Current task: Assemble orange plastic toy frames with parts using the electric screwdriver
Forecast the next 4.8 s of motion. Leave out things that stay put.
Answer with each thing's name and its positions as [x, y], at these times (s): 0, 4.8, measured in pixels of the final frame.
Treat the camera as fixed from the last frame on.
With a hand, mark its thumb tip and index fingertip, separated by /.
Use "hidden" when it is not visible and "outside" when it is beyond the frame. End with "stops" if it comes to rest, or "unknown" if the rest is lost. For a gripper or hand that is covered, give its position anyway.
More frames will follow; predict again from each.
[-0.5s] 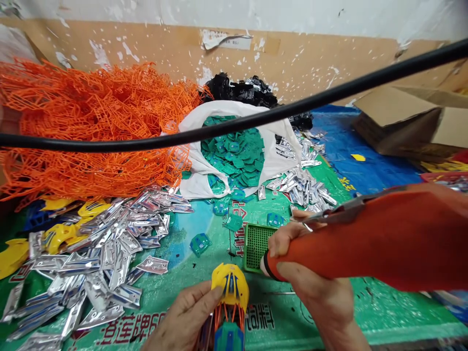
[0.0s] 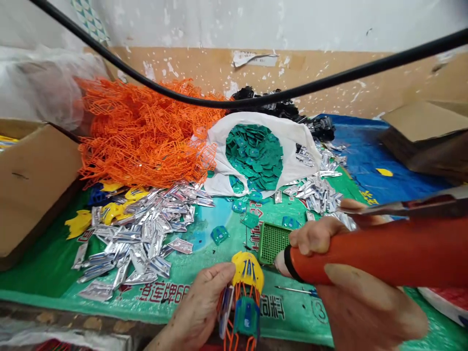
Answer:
left hand: [242, 265]/[250, 277] outside
right hand: [325, 256]/[349, 207] outside

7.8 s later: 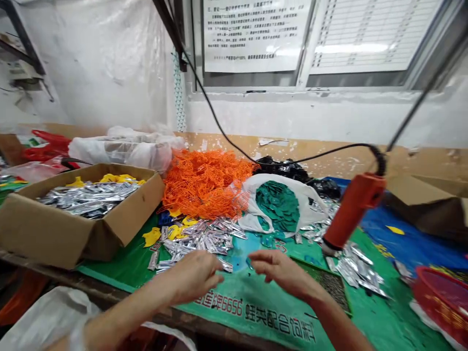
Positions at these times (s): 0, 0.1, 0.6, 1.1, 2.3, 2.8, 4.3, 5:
orange plastic toy frame: hidden hidden hidden hidden [264, 292] [257, 285] [252, 287] [253, 288]
teal plastic canopy piece: hidden hidden [267, 240] [264, 240] [270, 276] [263, 276] [264, 290] [263, 295]
right hand: [251, 268]/[245, 268] [263, 255]/[260, 255] [260, 243]/[263, 238] [263, 241]/[266, 237] [261, 285]/[250, 258] [263, 284]/[256, 269] [264, 300]/[258, 275] [264, 305]/[257, 292]

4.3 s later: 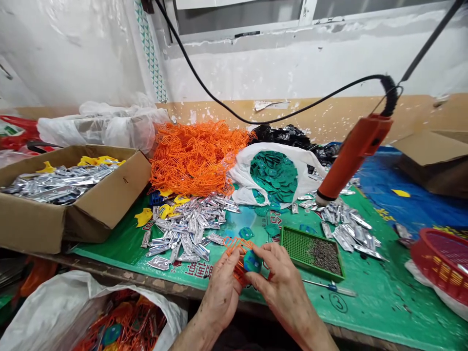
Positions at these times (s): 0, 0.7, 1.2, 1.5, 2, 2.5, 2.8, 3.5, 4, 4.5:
orange electric screwdriver: [352, 159] [352, 159] [352, 159] [336, 150] [350, 178] [366, 191] [375, 198] [376, 205] [398, 206] [402, 173]
orange plastic toy frame: [240, 259] [241, 260] [258, 276] [264, 281] [275, 276] [285, 273] [285, 275] [283, 279] stops
teal plastic canopy piece: [252, 261] [251, 266] [261, 274] [266, 278] [277, 273] [288, 279] [288, 281] [286, 285] [284, 282] [283, 280]
left hand: [241, 250]/[244, 248] [257, 267]/[251, 255] [266, 274]/[263, 263] [271, 277]/[269, 268] [281, 273]/[283, 263] [292, 282]/[296, 273] [290, 285]/[297, 276] [288, 289]/[290, 283] [288, 282]/[287, 279] [285, 281]/[282, 277]
right hand: [253, 270]/[247, 248] [253, 273]/[247, 262] [364, 206]/[412, 183] [308, 170]/[318, 149] [313, 195]/[319, 183] unknown

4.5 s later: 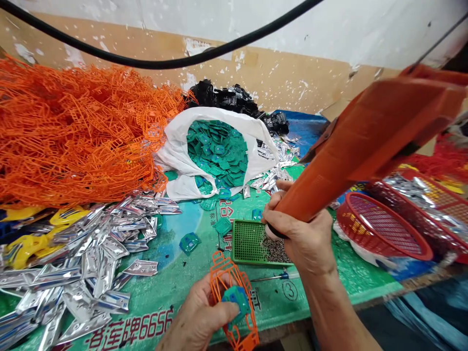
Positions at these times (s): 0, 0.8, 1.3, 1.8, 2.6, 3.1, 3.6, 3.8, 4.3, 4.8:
orange electric screwdriver: [358, 151] [359, 128] [339, 145] [323, 163] [318, 199] [322, 205] [325, 205] [328, 203] [311, 253] [303, 259]
orange plastic toy frame: [234, 302] [231, 297] [228, 293] stops
teal plastic canopy piece: [236, 303] [234, 312] [231, 303] [227, 294] [228, 293] [227, 293] [228, 289] [229, 286] stops
left hand: [238, 308]/[235, 295] [238, 323]/[239, 304] unknown
right hand: [263, 211]/[279, 185] [271, 229]/[279, 209] [306, 168]/[327, 142] [256, 199]/[270, 164] [247, 231]/[252, 217] [246, 234]/[253, 220] [249, 233]/[257, 224] [260, 225]/[273, 190] [285, 248]/[274, 239] [279, 247]/[272, 223]

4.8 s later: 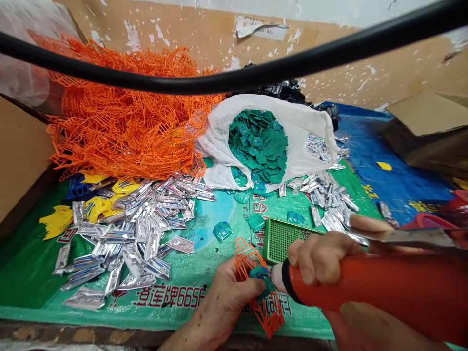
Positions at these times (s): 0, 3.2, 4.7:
orange electric screwdriver: [388, 288] [403, 232] outside
right hand: [366, 268]/[354, 236] [295, 245]/[310, 219] [342, 291]/[362, 223]

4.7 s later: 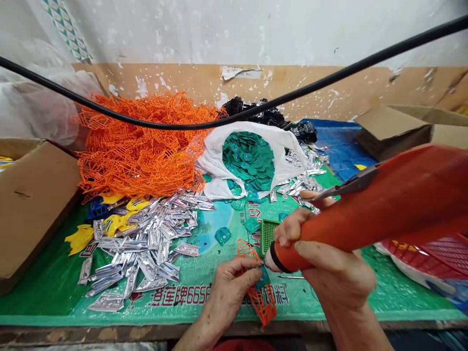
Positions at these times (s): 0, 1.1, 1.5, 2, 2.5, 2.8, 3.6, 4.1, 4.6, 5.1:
orange electric screwdriver: [373, 210] [376, 215] [377, 215] [379, 217] [374, 216] [380, 217] [385, 219] [395, 240] [383, 236] [383, 238]
teal plastic canopy piece: [261, 278] [260, 277] [261, 278] [260, 277] [258, 275] [260, 276] [256, 273] [252, 270] [251, 270] [248, 266]
left hand: [263, 272]/[266, 272] [259, 271]/[261, 277] [258, 272]/[261, 278] [256, 273]/[259, 278] [253, 273]/[258, 276] [254, 272]/[260, 277] [256, 271]/[254, 264] [254, 263]/[241, 248] [253, 262]/[238, 240] [246, 259]/[238, 241]
right hand: [296, 242]/[304, 199] [290, 247]/[305, 199] [292, 247]/[307, 201] [290, 247]/[306, 202] [292, 248]/[309, 203] [290, 247]/[311, 204] [302, 243]/[320, 197] [307, 257]/[324, 211] [304, 256]/[325, 210] [316, 247]/[335, 213]

